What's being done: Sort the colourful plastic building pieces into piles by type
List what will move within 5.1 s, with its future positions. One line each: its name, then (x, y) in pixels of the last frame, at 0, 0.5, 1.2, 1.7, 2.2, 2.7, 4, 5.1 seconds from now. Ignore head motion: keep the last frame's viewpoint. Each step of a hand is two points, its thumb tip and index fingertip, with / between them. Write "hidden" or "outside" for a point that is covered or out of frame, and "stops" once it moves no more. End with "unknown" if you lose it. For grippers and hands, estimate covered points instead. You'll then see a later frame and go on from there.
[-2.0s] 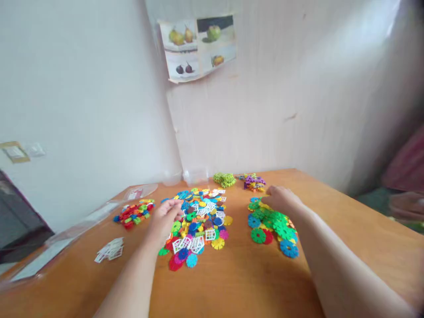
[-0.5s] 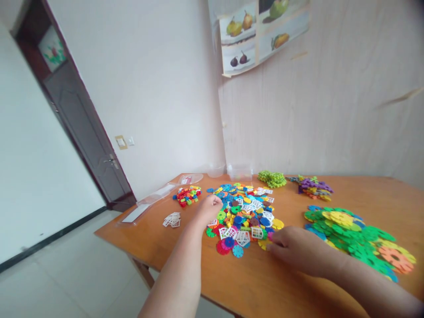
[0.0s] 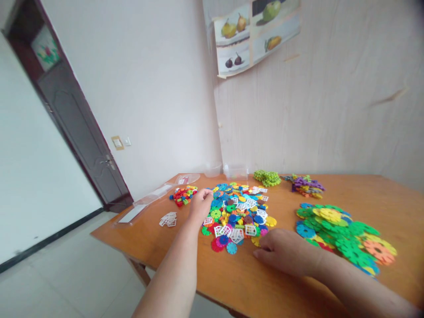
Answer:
white lattice tile: (208, 221) (208, 221) (208, 221) (210, 221) (187, 215) (174, 217) (175, 215) hidden
left hand: (212, 194)/(214, 196) (203, 204)/(205, 204) (204, 224)/(207, 221) (207, 225)/(205, 221) (188, 217)/(184, 216) (176, 219)/(171, 214) (178, 216)/(180, 215) unknown

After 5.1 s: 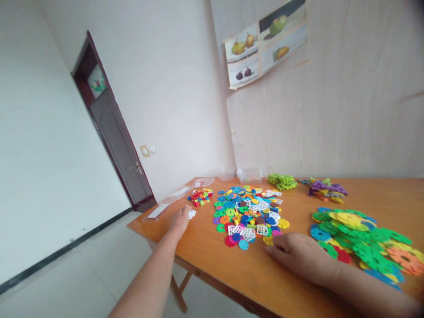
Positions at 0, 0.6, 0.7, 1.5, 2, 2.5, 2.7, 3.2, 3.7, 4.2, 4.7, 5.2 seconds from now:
white lattice tile: (232, 230) (232, 230) (232, 230) (232, 230) (232, 228) (207, 215) (194, 216) (193, 216) (193, 216) hidden hidden hidden

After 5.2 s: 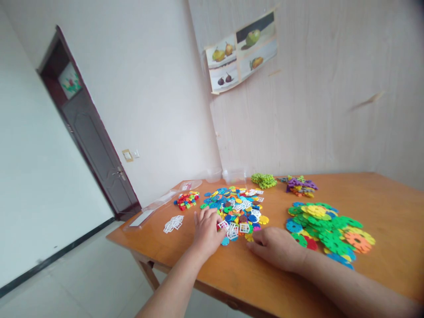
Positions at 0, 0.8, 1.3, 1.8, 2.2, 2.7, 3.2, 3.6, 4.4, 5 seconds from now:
white lattice tile: (223, 225) (176, 221) (177, 222) hidden hidden hidden hidden hidden hidden hidden
white lattice tile: (233, 231) (233, 231) (233, 231) (233, 231) (233, 231) (234, 226) (233, 225) (219, 211) (180, 220) (179, 220)
left hand: (222, 229)/(222, 224) (171, 218)/(171, 221) (170, 222)/(170, 222) (183, 218)/(184, 218) (222, 231)/(225, 226) (231, 231)/(232, 223) (228, 220)/(231, 220) (216, 212)/(219, 211) (176, 220)/(177, 220) (180, 222)/(179, 220)

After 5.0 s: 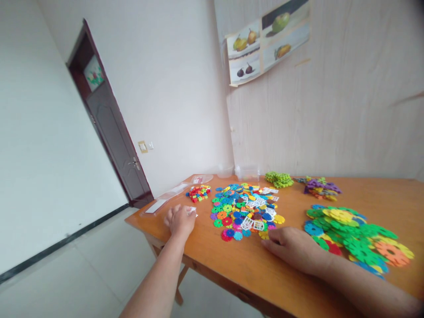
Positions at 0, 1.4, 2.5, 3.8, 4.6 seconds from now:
lime green snowflake disc: hidden hidden hidden (258, 220) (312, 218)
left hand: (192, 212)/(191, 211) (226, 208)/(226, 205) (226, 212)/(226, 207) (254, 214)/(251, 220) (243, 207)/(242, 212)
right hand: (265, 239)/(279, 251) (265, 240)/(277, 251) (266, 240)/(278, 251) (270, 219)/(267, 209) (310, 211)/(306, 211)

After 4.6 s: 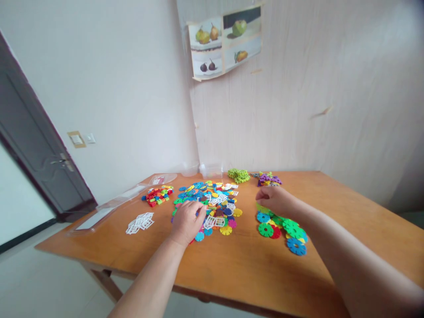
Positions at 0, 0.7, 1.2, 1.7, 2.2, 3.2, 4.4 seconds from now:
white lattice tile: (209, 223) (209, 223) (209, 223) (210, 222) (209, 221) (154, 207) hidden
lime green snowflake disc: (263, 208) (276, 221) (276, 221) (276, 221) hidden hidden hidden
left hand: (205, 207)/(204, 212) (200, 205)/(200, 212) (209, 217)/(207, 216) (214, 226)/(210, 219) (213, 225)/(211, 220) (153, 206)/(155, 207) (175, 207)/(178, 205)
right hand: (261, 204)/(258, 203) (273, 215)/(270, 215) (273, 214)/(271, 211) (270, 213)/(271, 212) (250, 215)/(251, 216) (247, 218)/(251, 224) (241, 224)/(247, 229)

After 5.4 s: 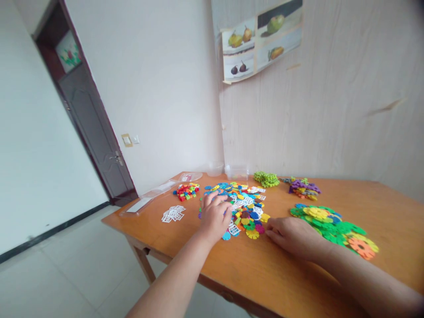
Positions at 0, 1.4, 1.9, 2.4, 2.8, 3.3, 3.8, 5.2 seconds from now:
orange snowflake disc: (210, 214) (210, 214) (210, 214) (216, 210) (220, 207) (299, 237) (319, 250) (319, 250)
left hand: (231, 208)/(233, 209) (186, 211)/(186, 209) (208, 215)/(210, 210) (208, 210)/(210, 212) (216, 202)/(217, 205) (296, 225)/(291, 232) (308, 231)/(306, 233) (265, 209)/(267, 213)
right hand: (269, 231)/(272, 236) (269, 231)/(269, 234) (268, 231)/(273, 235) (271, 232)/(271, 236) (292, 195)/(291, 196) (303, 188)/(300, 193) (302, 190)/(299, 194) (285, 206)/(285, 210)

